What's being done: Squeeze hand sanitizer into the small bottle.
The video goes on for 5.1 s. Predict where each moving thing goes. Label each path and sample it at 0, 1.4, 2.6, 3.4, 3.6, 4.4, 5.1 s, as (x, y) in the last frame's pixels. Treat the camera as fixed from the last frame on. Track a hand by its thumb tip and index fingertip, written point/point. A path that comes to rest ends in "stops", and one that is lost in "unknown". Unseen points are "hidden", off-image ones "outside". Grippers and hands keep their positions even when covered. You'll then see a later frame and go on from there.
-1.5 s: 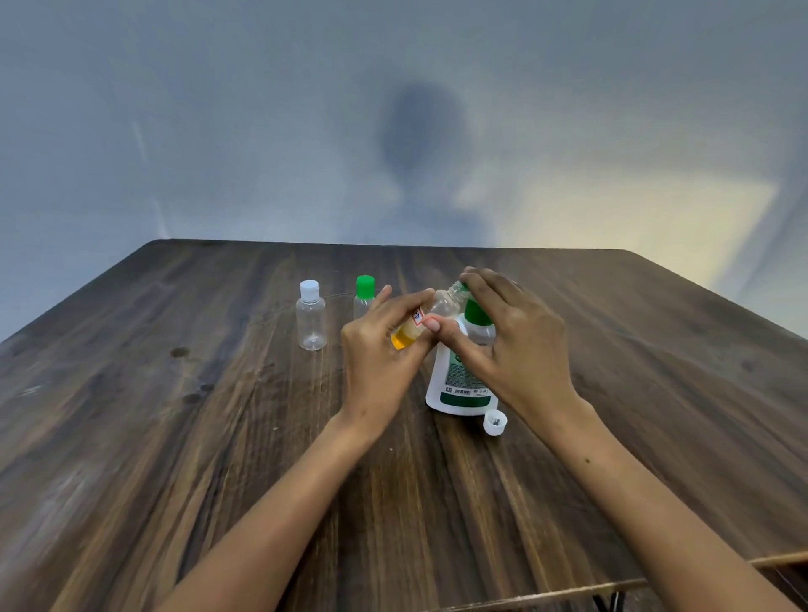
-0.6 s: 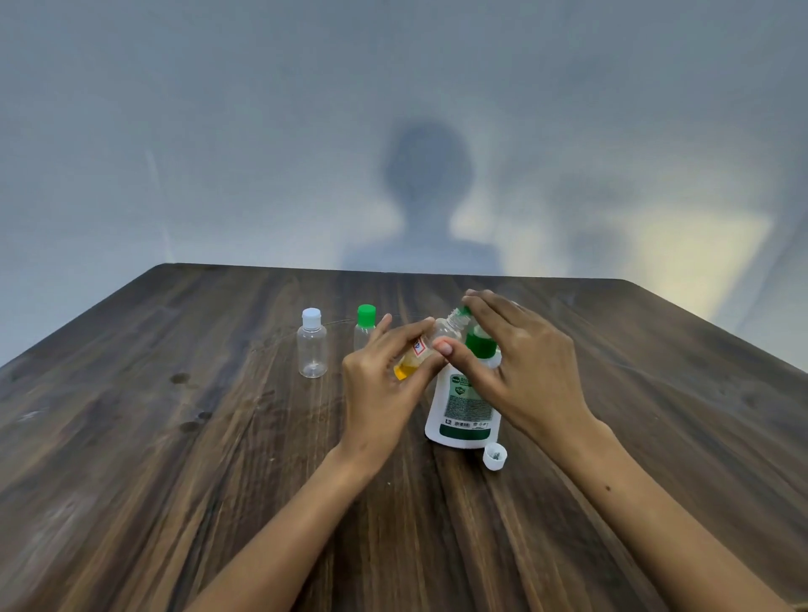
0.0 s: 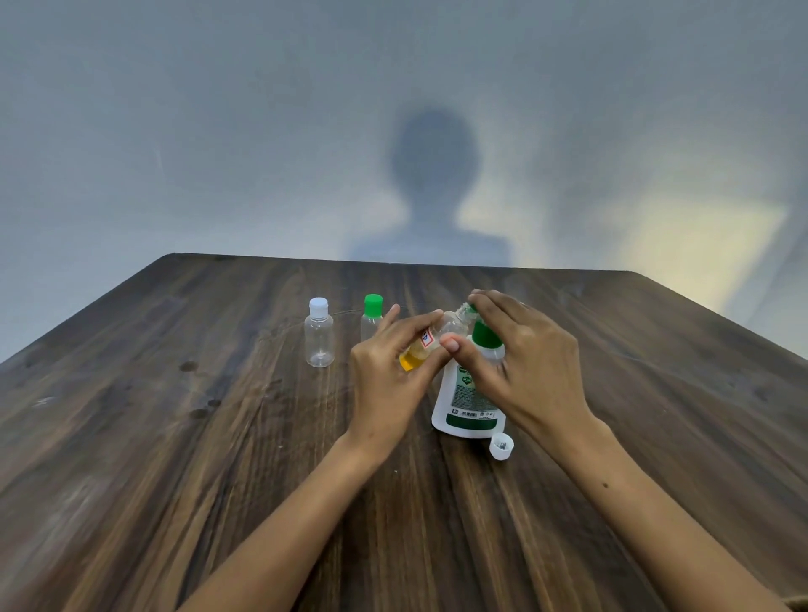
left hand: (459, 331)/(443, 313) (450, 335)/(439, 306) (455, 335)/(434, 325) (455, 337)/(436, 318) (450, 337)/(438, 321) (446, 337)/(434, 327) (448, 339)/(433, 328)

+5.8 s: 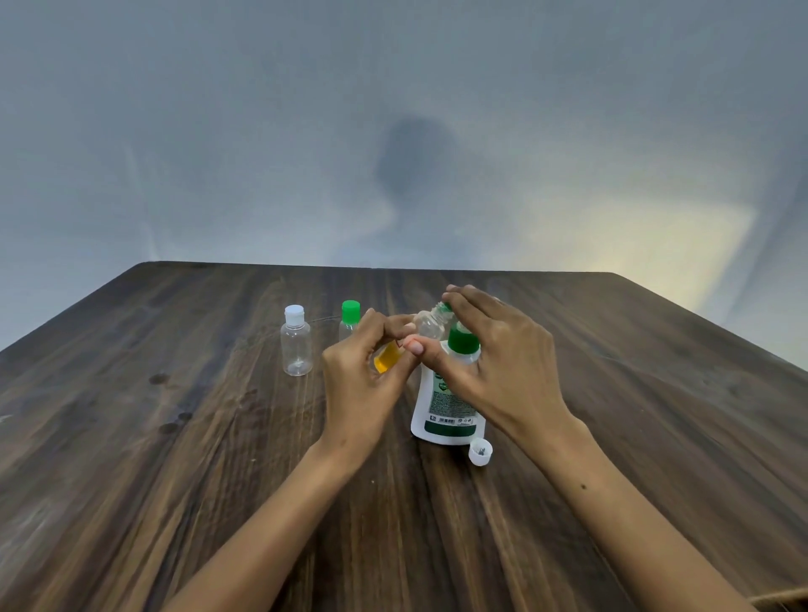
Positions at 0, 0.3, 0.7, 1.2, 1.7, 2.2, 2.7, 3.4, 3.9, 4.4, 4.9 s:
right hand: (410, 330)/(441, 301) (410, 329)/(439, 297) (406, 333)/(440, 302) (428, 318)/(442, 288) (429, 316)/(444, 297) (424, 324)/(443, 305) (430, 315)/(445, 295) (423, 318)/(446, 294) (417, 320)/(443, 303) (416, 328)/(442, 304) (410, 331)/(441, 303)

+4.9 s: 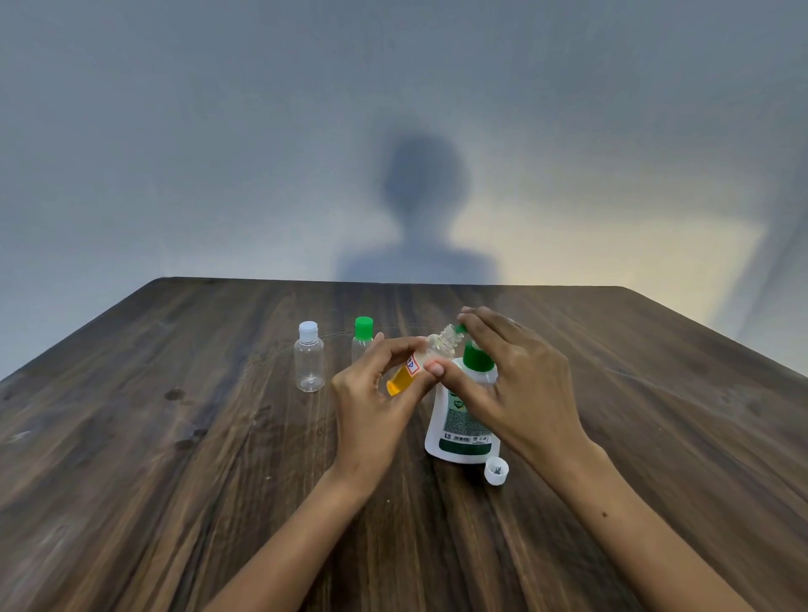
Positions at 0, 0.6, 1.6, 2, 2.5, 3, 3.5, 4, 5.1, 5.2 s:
right hand: (428, 350)/(456, 321) (439, 345)/(458, 309) (432, 350)/(457, 323) (432, 350)/(457, 322) (434, 347)/(456, 317) (429, 348)/(455, 325) (434, 349)/(457, 318) (436, 339)/(458, 316) (443, 337)/(459, 315) (437, 340)/(456, 321)

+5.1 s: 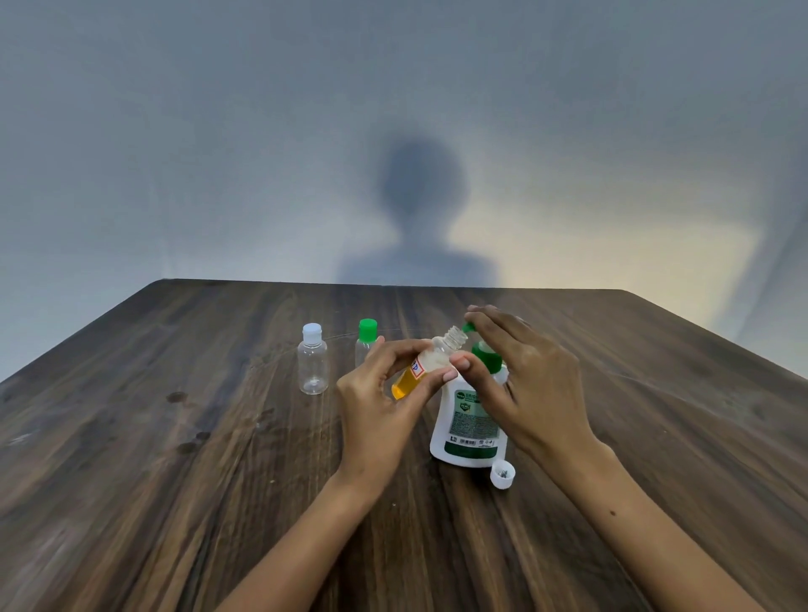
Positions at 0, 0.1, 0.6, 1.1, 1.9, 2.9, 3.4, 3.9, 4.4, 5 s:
right hand: (453, 339)/(466, 317) (447, 342)/(463, 324) (454, 347)/(466, 317) (440, 352)/(464, 320) (441, 350)/(464, 322) (441, 349)/(465, 319) (438, 359)/(464, 328) (442, 353)/(464, 317) (448, 348)/(465, 319) (450, 336)/(465, 316)

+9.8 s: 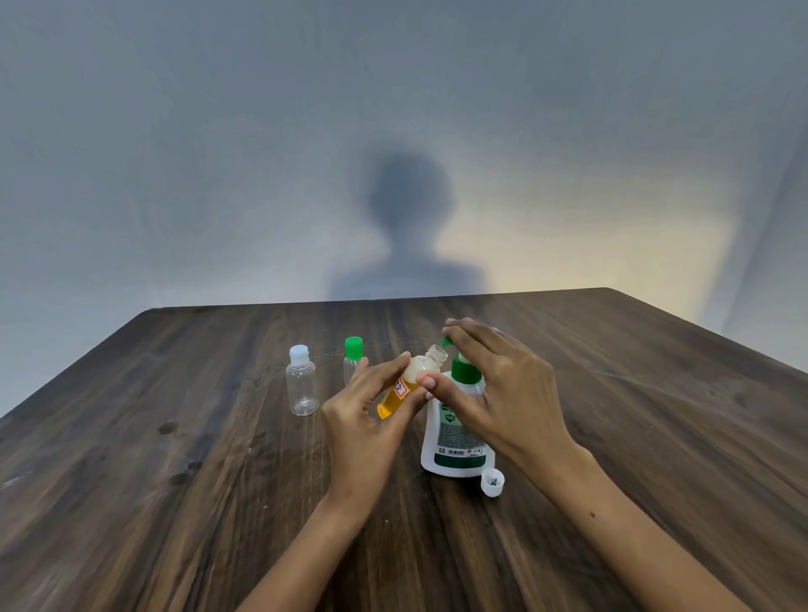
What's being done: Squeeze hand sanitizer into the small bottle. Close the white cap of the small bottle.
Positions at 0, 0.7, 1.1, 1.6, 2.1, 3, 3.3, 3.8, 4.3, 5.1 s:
small clear bottle with amber liquid: (409, 385) (409, 384) (409, 381) (409, 381) (412, 384) (408, 382) (414, 383) (396, 448) (409, 538) (407, 540)
small white cap: (492, 482) (492, 482) (492, 482) (492, 482) (492, 482) (492, 482) (492, 482) (492, 482) (489, 484) (457, 496)
left hand: (433, 387)/(410, 348) (435, 384)/(414, 353) (434, 383)/(413, 349) (434, 380)/(412, 351) (434, 384)/(414, 355) (426, 383)/(411, 353) (434, 389)/(414, 353) (408, 450)/(389, 400) (429, 542)/(400, 494) (428, 550)/(403, 496)
right hand: (421, 359)/(443, 335) (419, 359)/(442, 337) (421, 360)/(443, 336) (421, 359)/(441, 333) (416, 368)/(442, 340) (418, 366)/(442, 336) (421, 363)/(435, 320) (525, 435)/(510, 409) (494, 495)/(487, 474) (435, 519)/(446, 485)

